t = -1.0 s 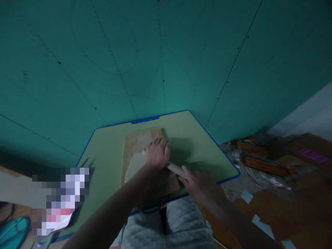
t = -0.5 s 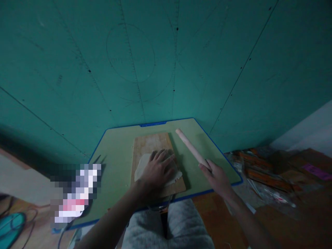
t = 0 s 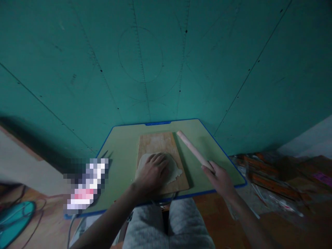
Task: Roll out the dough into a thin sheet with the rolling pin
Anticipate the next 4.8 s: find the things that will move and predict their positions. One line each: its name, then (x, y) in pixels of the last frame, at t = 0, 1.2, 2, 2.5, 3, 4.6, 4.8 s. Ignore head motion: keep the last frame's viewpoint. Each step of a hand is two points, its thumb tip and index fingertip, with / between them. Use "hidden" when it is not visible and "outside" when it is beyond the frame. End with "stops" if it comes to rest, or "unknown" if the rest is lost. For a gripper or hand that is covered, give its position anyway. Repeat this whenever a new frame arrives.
wooden rolling pin: (196, 152) (170, 177) (174, 173) (177, 175) (182, 170) (185, 164) (183, 165)
left hand: (168, 168)/(170, 160) (165, 151)/(163, 148) (173, 149)/(171, 145) (181, 159)/(177, 149) (187, 156)/(182, 146) (197, 146)/(188, 142) (192, 148)/(185, 143)
right hand: (202, 165)/(205, 171) (181, 191)/(185, 190) (185, 186)/(191, 188) (184, 188)/(189, 187) (187, 181)/(193, 186) (204, 174)/(197, 172) (194, 173)/(195, 174)

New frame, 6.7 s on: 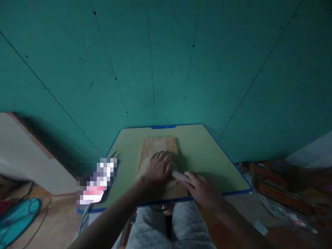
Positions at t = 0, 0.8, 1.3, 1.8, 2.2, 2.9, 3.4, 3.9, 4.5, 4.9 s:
wooden rolling pin: (175, 174) (179, 170) (180, 165) (176, 171) (179, 166) (172, 170) (176, 167) (170, 176) (162, 180) (162, 180)
left hand: (172, 163)/(172, 158) (184, 156)/(179, 146) (187, 149)/(181, 141) (179, 155)/(177, 146) (188, 145)/(184, 139) (167, 158)/(170, 149) (181, 152)/(181, 143) (168, 160)/(170, 149) (168, 145)/(169, 148) (177, 145)/(176, 148)
right hand: (184, 181)/(184, 179) (185, 178)/(191, 178) (188, 175)/(189, 178) (181, 181)/(187, 180) (188, 178)/(186, 179) (181, 182)/(184, 179) (185, 183)/(190, 182) (182, 197)/(175, 177) (154, 222)/(152, 216) (144, 230)/(141, 220)

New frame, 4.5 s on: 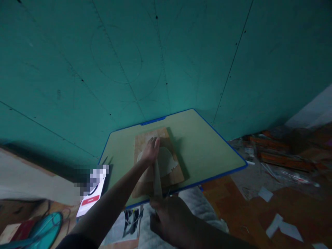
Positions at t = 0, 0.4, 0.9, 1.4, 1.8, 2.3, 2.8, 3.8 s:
wooden rolling pin: (157, 176) (157, 176) (161, 178) (160, 173) (166, 184) (158, 182) (159, 181) (188, 178)
left hand: (158, 139)/(161, 141) (167, 138)/(167, 140) (168, 143)/(168, 143) (150, 152)/(151, 145) (176, 191)/(170, 173) (157, 148)/(161, 147) (173, 141)/(173, 140) (154, 150)/(156, 150)
right hand: (152, 218)/(152, 212) (145, 227)/(142, 217) (158, 215)/(151, 211) (161, 205)/(156, 202) (176, 234)/(164, 221) (159, 224)/(153, 219) (151, 232)/(145, 228) (188, 225)/(181, 213)

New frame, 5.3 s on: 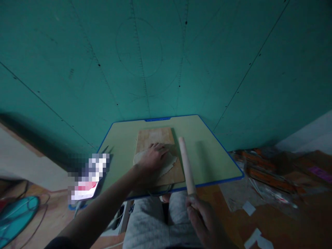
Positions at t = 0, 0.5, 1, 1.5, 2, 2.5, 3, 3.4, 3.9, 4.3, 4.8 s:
wooden rolling pin: (187, 172) (160, 175) (171, 174) (165, 174) (172, 171) (175, 172) (168, 170) (164, 172) (164, 169) (163, 172) (166, 168)
left hand: (164, 153)/(167, 152) (167, 150)/(170, 144) (181, 140)/(181, 137) (171, 142)/(172, 139) (178, 137)/(176, 139) (186, 136)/(179, 136) (175, 141)/(174, 140) (163, 143)/(167, 139) (172, 136)/(168, 133) (168, 135)/(168, 136) (139, 154)/(142, 157)
right hand: (188, 208)/(183, 211) (162, 213)/(158, 217) (176, 204)/(170, 207) (164, 208)/(158, 203) (171, 200)/(166, 197) (178, 192)/(178, 195) (166, 202)/(160, 187) (162, 207)/(157, 201) (164, 205)/(159, 196) (164, 204)/(159, 201) (169, 200)/(163, 199)

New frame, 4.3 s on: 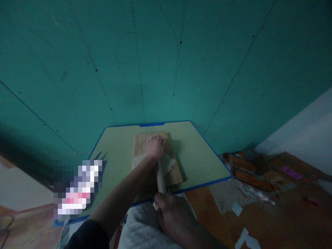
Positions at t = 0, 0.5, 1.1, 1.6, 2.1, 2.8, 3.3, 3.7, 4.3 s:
wooden rolling pin: (160, 176) (163, 172) (132, 168) (124, 166) (122, 183) (134, 176) (165, 187) (149, 187) (115, 164)
wooden cutting board: (156, 160) (156, 160) (156, 160) (150, 161) (151, 164) (168, 177) (167, 181) (166, 181) (160, 183)
flattened dough sheet: (154, 165) (154, 165) (154, 165) (146, 166) (147, 167) (156, 179) (153, 178) (151, 183) (145, 178)
left hand: (164, 140)/(164, 141) (137, 158)/(139, 161) (143, 176)/(143, 185) (122, 184)/(120, 189) (133, 198)/(132, 203) (128, 195)/(126, 198) (151, 199)/(146, 199) (134, 199)/(137, 192) (117, 179)/(114, 183)
right hand: (161, 208)/(156, 206) (167, 203)/(161, 204) (156, 217)/(151, 187) (164, 188)/(162, 173) (160, 133)/(163, 137) (193, 159)/(197, 166) (193, 175)/(190, 162) (197, 182)/(196, 176) (180, 161)/(176, 161)

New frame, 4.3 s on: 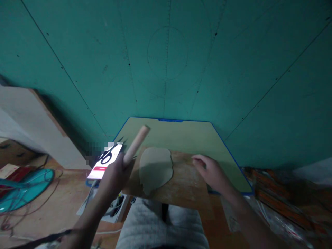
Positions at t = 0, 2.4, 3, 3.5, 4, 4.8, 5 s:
wooden rolling pin: (132, 150) (149, 147) (165, 188) (170, 200) (173, 199) (181, 186) (185, 186)
wooden cutting board: (169, 177) (160, 164) stops
flattened dough sheet: (156, 169) (164, 165) (161, 166) stops
left hand: (132, 163)/(129, 166) (146, 155)/(144, 157) (154, 188)/(150, 186) (139, 165)/(133, 178) (169, 169)/(172, 163) (161, 157)/(161, 147) (148, 166)/(148, 151)
right hand: (193, 161)/(189, 160) (178, 152)/(176, 153) (177, 194)/(176, 188) (181, 219)/(183, 220) (182, 220)/(183, 218) (191, 207)/(187, 205) (192, 209)/(190, 206)

